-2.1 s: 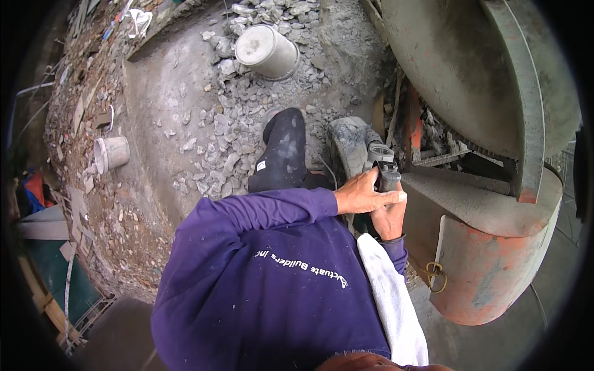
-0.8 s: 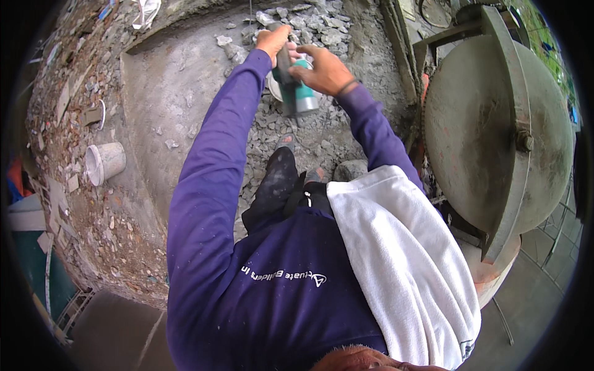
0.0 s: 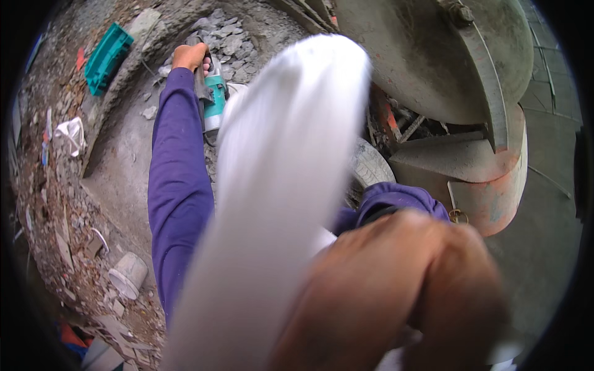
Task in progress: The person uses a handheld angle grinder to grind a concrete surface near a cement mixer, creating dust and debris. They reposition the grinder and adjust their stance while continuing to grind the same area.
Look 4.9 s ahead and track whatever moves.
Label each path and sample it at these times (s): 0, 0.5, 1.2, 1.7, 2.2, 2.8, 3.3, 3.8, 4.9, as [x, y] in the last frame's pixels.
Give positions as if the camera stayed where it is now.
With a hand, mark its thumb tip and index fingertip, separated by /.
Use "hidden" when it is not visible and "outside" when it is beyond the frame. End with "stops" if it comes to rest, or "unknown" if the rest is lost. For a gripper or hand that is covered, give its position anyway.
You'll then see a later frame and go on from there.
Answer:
teal and gray demolition hammer: [212, 91] [223, 96] [208, 116] [204, 112] [203, 112] [204, 104] [227, 117] [240, 131] [258, 136]
white towel: [274, 195] [212, 313] [285, 326] outside [266, 348] outside [341, 311] stops
left hand: [210, 48]/[211, 54] [230, 49]/[228, 57] [206, 69]/[205, 74] [213, 66]/[212, 72] [206, 67]/[206, 73] [214, 58]/[213, 63] [235, 76]/[232, 82] [244, 86]/[241, 96] [251, 135]/[247, 139]

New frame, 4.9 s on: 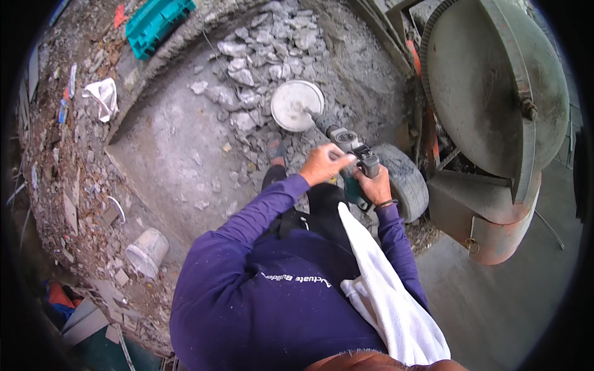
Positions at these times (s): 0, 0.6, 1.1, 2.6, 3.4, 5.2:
teal and gray demolition hammer: [353, 160] [387, 156] [370, 113] [369, 106] [354, 91] hidden
white plastic bucket: [297, 106] [297, 106] [297, 106] [284, 120] [181, 120] outside
left hand: [350, 160]/[339, 158] [243, 194]/[239, 200] [272, 108]/[260, 106] [276, 121]/[259, 124] [149, 118]/[146, 145] unknown
right hand: [356, 171]/[358, 169] [392, 156]/[396, 157] [366, 94]/[372, 94] [372, 91]/[377, 94] [348, 93]/[357, 90] outside

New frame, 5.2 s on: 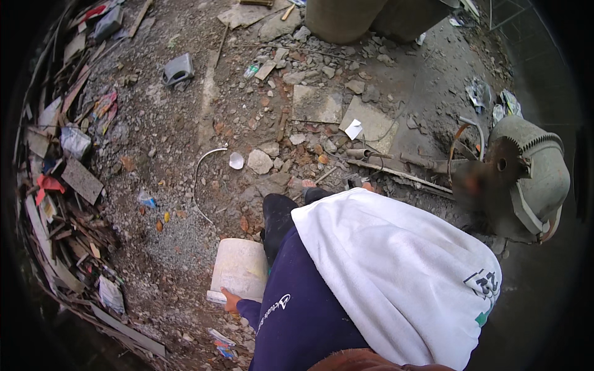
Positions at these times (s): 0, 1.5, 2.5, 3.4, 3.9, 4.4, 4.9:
teal and gray demolition hammer: hidden hidden hidden [408, 95] [425, 101] [429, 96] [431, 91]
white plastic bucket: [239, 272] [303, 40] [394, 20] [443, 38] [441, 55] [432, 62] [407, 65]
left hand: [219, 294]/[228, 310] [294, 27]/[284, 22] [392, 9]/[386, 3] [443, 29]/[436, 22] [444, 48]/[439, 41] [436, 51]/[430, 47] [410, 46]/[403, 46]
right hand: [347, 192]/[354, 191] [294, 135]/[295, 143] [353, 84]/[352, 94] [405, 89]/[404, 98] [424, 96]/[423, 105] [427, 92]/[426, 99] [436, 88]/[435, 93]

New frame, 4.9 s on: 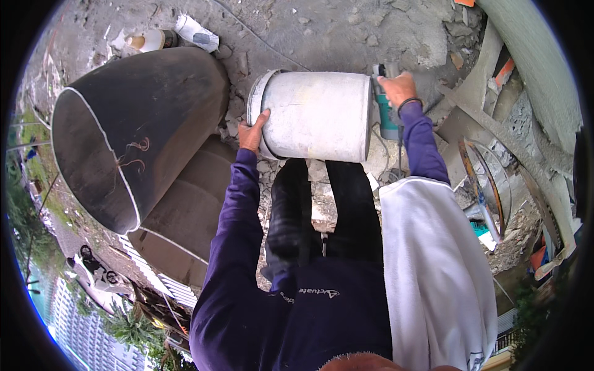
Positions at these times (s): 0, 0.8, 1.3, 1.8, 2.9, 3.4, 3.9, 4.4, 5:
teal and gray demolition hammer: [387, 104] [385, 95] [389, 116] [406, 125] [428, 73] [423, 51] stops
white plastic bucket: [311, 116] [279, 110] stops
left hand: [267, 111]/[263, 111] [256, 108]/[228, 107] [121, 128]/[91, 139] [122, 102]/[114, 111] [121, 121]/[121, 117] [122, 119]/[121, 117] [121, 118]/[120, 116] [120, 118]/[119, 118] [122, 111]/[118, 112]
right hand: [380, 76]/[390, 84] [379, 69]/[388, 84] [391, 94]/[395, 107] [409, 107]/[411, 120] [439, 55]/[440, 65] [434, 27]/[434, 35] [433, 28]/[433, 37] [433, 28]/[432, 37] [430, 27]/[447, 35]

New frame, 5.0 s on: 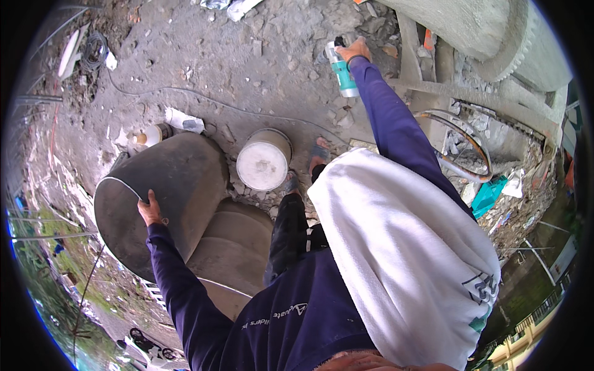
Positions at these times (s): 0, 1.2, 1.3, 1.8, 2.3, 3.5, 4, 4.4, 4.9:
gray power cord: [251, 113] [251, 113] [251, 113] [251, 113] [343, 179] [316, 198] [329, 166] [272, 178] [311, 118]
left hand: [150, 187]/[147, 189] [151, 139]/[134, 140] [183, 146]/[166, 140] [372, 221]/[384, 207] [378, 224]/[376, 218] [281, 197]/[279, 192] [356, 217]/[365, 210] [300, 171]/[299, 163] [313, 178]/[304, 164]
right hand: [339, 47]/[358, 43] [346, 259]/[345, 260] [351, 257]/[350, 257] [362, 259]/[359, 259] [368, 259]/[360, 258] [422, 295]/[424, 292] [372, 272]/[370, 269] [374, 272]/[371, 271] [388, 184]/[386, 177]

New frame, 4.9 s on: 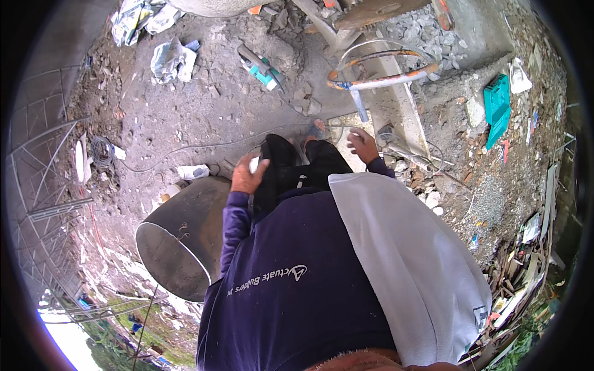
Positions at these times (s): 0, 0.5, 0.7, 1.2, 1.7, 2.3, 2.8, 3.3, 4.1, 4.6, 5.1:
white towel: [413, 269] [413, 269] [413, 269] [413, 269] [413, 269] [413, 269] [289, 245] [301, 228] [296, 274] [294, 273] [285, 256]
left hand: [265, 164]/[257, 157] [268, 158]/[260, 161] [245, 159]/[241, 164] [232, 130]/[232, 133] [232, 77]/[228, 75] [231, 55]/[227, 53] [233, 59]/[231, 56] [216, 58]/[215, 52] [218, 47]/[216, 45] [232, 46]/[229, 42] [226, 53]/[223, 50]
right hand: [351, 138]/[350, 133] [289, 157]/[296, 158] [280, 154]/[285, 158] [295, 146]/[300, 149] [318, 120]/[322, 123] [311, 100]/[316, 99] [274, 205]/[270, 190] [269, 181]/[270, 179] [227, 193]/[227, 184] [230, 193]/[226, 185] [228, 180]/[219, 173]

